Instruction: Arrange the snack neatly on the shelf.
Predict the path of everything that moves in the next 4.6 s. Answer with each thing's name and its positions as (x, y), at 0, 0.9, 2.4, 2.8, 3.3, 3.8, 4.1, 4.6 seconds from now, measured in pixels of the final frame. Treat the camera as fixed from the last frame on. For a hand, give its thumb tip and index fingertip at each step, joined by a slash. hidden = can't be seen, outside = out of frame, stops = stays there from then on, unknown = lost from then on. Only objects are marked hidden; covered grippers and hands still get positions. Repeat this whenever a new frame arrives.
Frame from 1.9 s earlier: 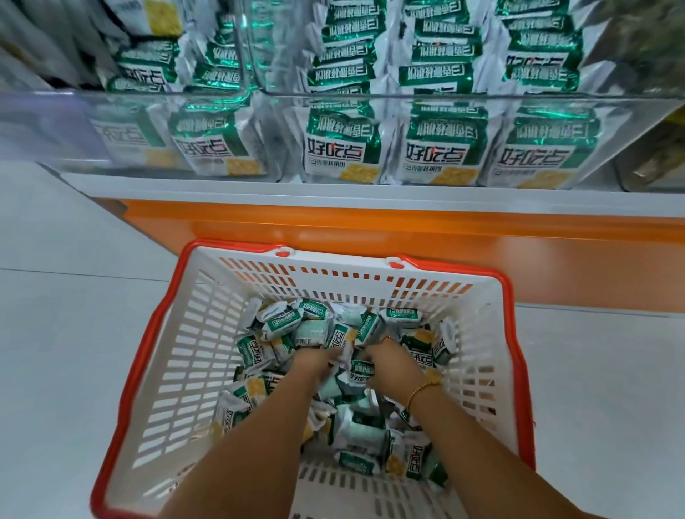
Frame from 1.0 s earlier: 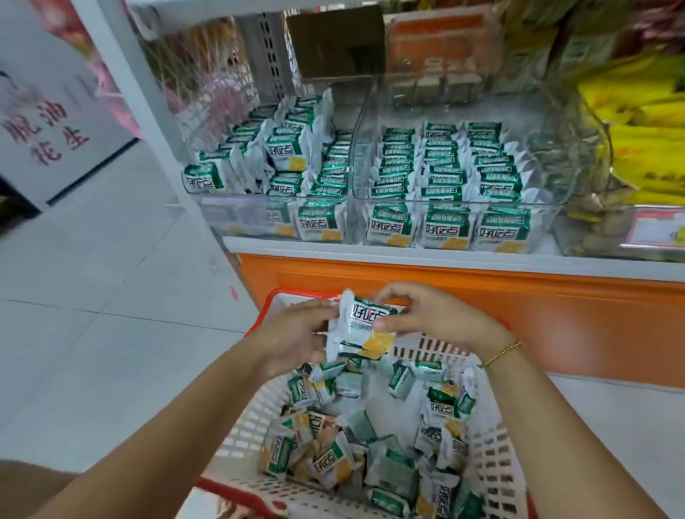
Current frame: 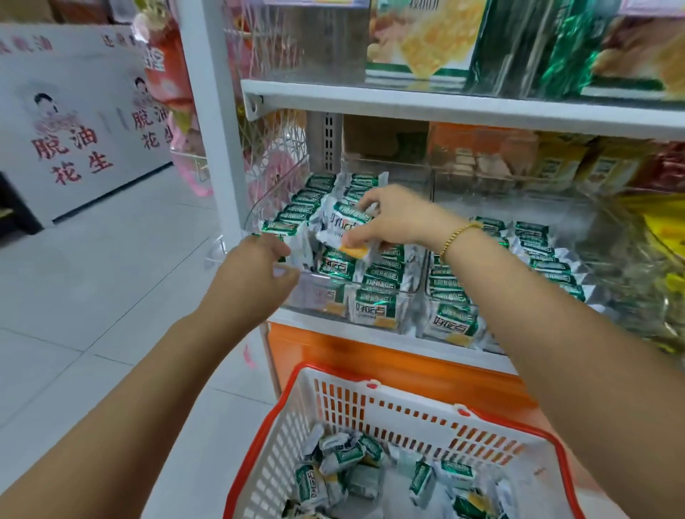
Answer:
green and white snack packets: (348, 228) (334, 239) (342, 244) stops
green and white snack packet: hidden hidden outside (422, 418) (417, 403) (415, 331) (403, 300) (364, 253)
green and white snack packet: hidden hidden outside (384, 464) (374, 407) hidden hidden hidden
left hand: (294, 267)/(288, 250) (296, 283)/(294, 249) outside (392, 461)/(370, 456) (387, 400)/(392, 395) (429, 339)/(416, 341) (415, 322)/(404, 298) (358, 250)/(347, 220)
right hand: (337, 242)/(354, 212) (328, 234)/(319, 215) outside (411, 435)/(416, 405) (431, 414)/(430, 388) (418, 320)/(444, 328) (419, 274)/(438, 276) (348, 268)/(345, 215)

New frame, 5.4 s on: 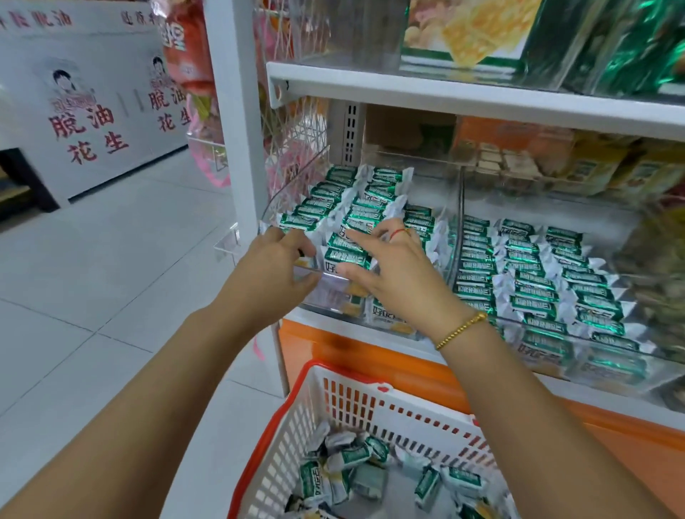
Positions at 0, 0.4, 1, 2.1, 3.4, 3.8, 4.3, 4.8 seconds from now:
green and white snack packets: hidden hidden outside (373, 489) (354, 451) (379, 434) (444, 363) (426, 164)
left hand: (320, 268)/(314, 251) (384, 419)/(359, 425) outside/(356, 506) (377, 515)/(378, 479) (327, 472)/(330, 462) (406, 462)/(388, 434) (460, 403)/(455, 332) (384, 303)/(374, 253)
right hand: (339, 263)/(346, 228) (412, 452)/(441, 468) outside outside (373, 443)/(367, 428) (394, 442)/(400, 432) (456, 422)/(429, 325) (414, 180)/(450, 178)

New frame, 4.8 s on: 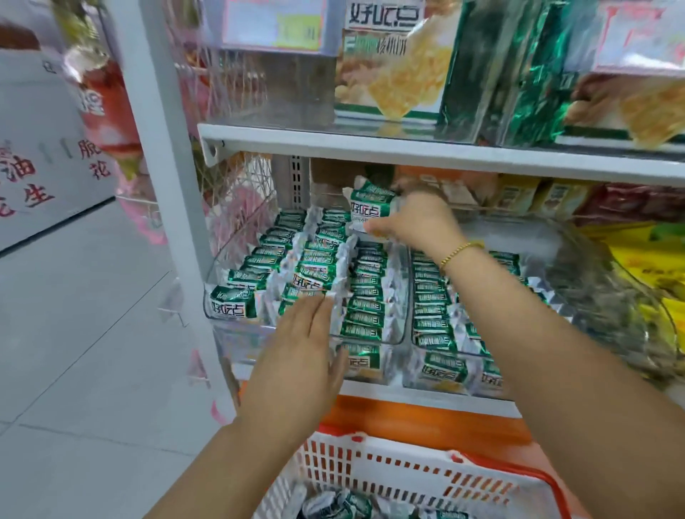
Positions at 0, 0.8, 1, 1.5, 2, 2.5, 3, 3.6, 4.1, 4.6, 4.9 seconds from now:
green and white snack packets: (370, 207) (371, 227) (369, 228) (376, 239) (376, 239) (376, 239) (376, 239) (376, 239) (376, 239) (376, 239) hidden
green and white snack packet: hidden hidden hidden hidden hidden outside outside (453, 484) outside (400, 367) (369, 227)
left hand: (345, 352)/(330, 300) (326, 369)/(319, 300) (325, 367)/(319, 299) (370, 366)/(357, 386) outside outside outside outside outside (424, 385)/(408, 351) (336, 324)/(318, 284)
right hand: (361, 223)/(394, 219) (376, 244)/(394, 209) (383, 227)/(389, 204) (383, 294)/(417, 289) outside outside outside (456, 489)/(433, 454) outside (407, 402)/(387, 333) (366, 242)/(385, 209)

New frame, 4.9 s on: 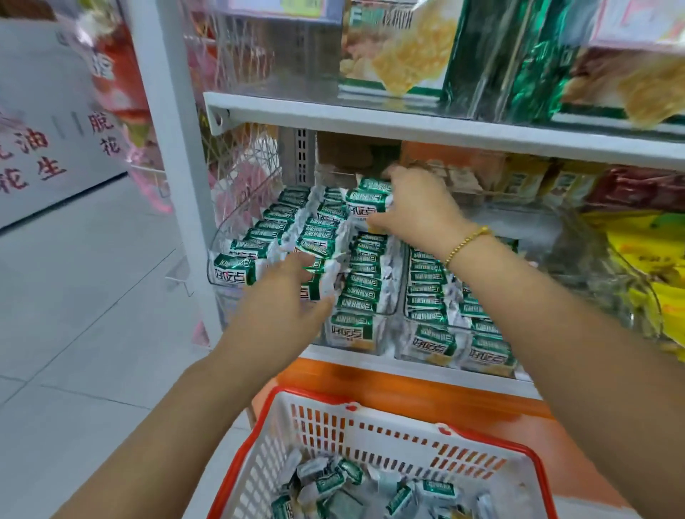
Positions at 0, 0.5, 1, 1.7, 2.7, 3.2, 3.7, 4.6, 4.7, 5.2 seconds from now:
green and white snack packet: (369, 203) (365, 211) (367, 222) (370, 237) (370, 237) (370, 237) (370, 237) hidden hidden hidden
green and white snack packets: outside outside outside outside outside outside (367, 460) (377, 230) (367, 225) (369, 240)
left hand: (331, 292)/(317, 255) (325, 307)/(317, 264) (320, 303)/(313, 266) (346, 429)/(324, 437) outside outside (353, 444)/(357, 467) (318, 269)/(315, 257) (303, 280)/(301, 261) (333, 302)/(324, 264)
right hand: (365, 217)/(385, 186) (363, 212)/(382, 202) (365, 229)/(373, 209) (378, 368)/(411, 373) outside outside (386, 479)/(366, 461) (362, 224)/(376, 225) (352, 222)/(381, 224) (359, 247)/(354, 211)

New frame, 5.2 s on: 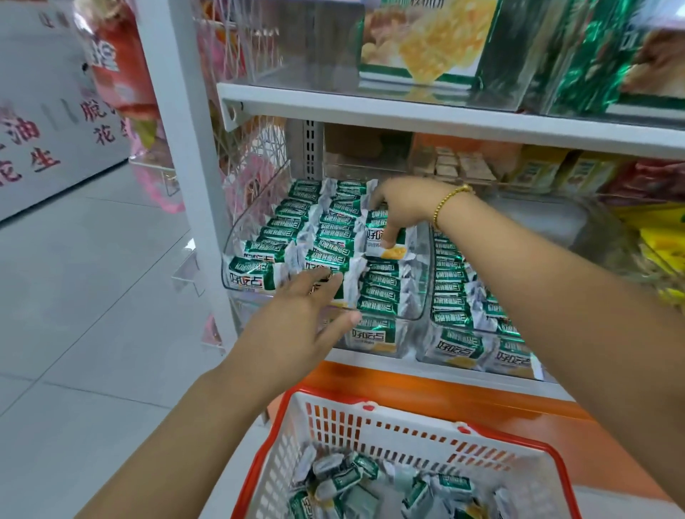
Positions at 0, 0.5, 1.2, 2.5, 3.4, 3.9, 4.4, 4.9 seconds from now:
green and white snack packets: (386, 237) (389, 252) (385, 256) (385, 256) (385, 256) hidden hidden hidden
green and white snack packets: hidden hidden outside (388, 463) (398, 342) (384, 240) (395, 241) (377, 259)
left hand: (359, 310)/(344, 266) (362, 320)/(349, 283) outside (398, 492)/(380, 484) (405, 350)/(391, 328) (355, 276)/(333, 247) (339, 301)/(334, 262) (345, 308)/(334, 263)
right hand: (379, 246)/(371, 207) (374, 244)/(382, 227) outside (400, 491)/(387, 420) (422, 384)/(393, 305) (378, 261)/(420, 249) (383, 247)/(400, 249) (374, 277)/(383, 241)

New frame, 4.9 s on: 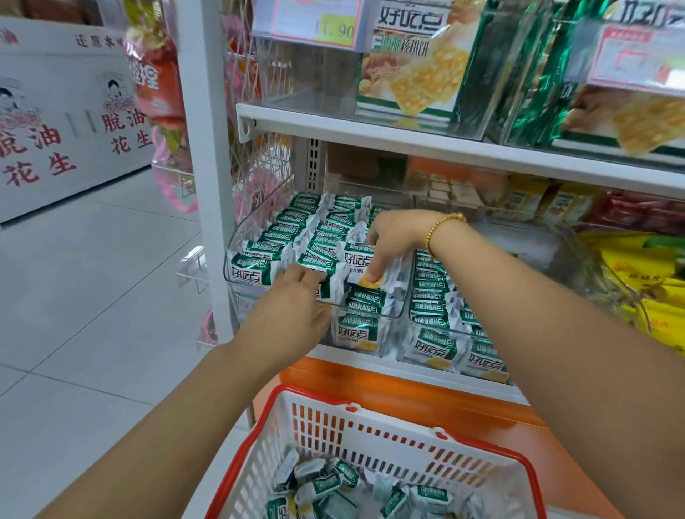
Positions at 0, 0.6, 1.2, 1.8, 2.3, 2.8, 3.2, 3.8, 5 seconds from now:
green and white snack packets: (366, 265) (367, 280) (364, 282) (364, 282) (364, 282) (364, 282) (364, 282) hidden hidden
green and white snack packet: hidden hidden hidden outside outside (436, 433) (389, 444) (368, 331) (362, 294)
green and white snack packet: outside outside outside outside outside (390, 487) (349, 444) hidden hidden
left hand: (333, 302)/(325, 263) (331, 333)/(327, 286) outside outside outside (381, 468)/(376, 480) (367, 402)/(383, 440) (384, 383)/(365, 333) (353, 319)/(340, 265)
right hand: (361, 279)/(372, 250) (368, 280)/(368, 257) outside outside outside (432, 434)/(412, 424) (412, 462)/(394, 414) (383, 352)/(376, 288) (387, 315)/(353, 266)

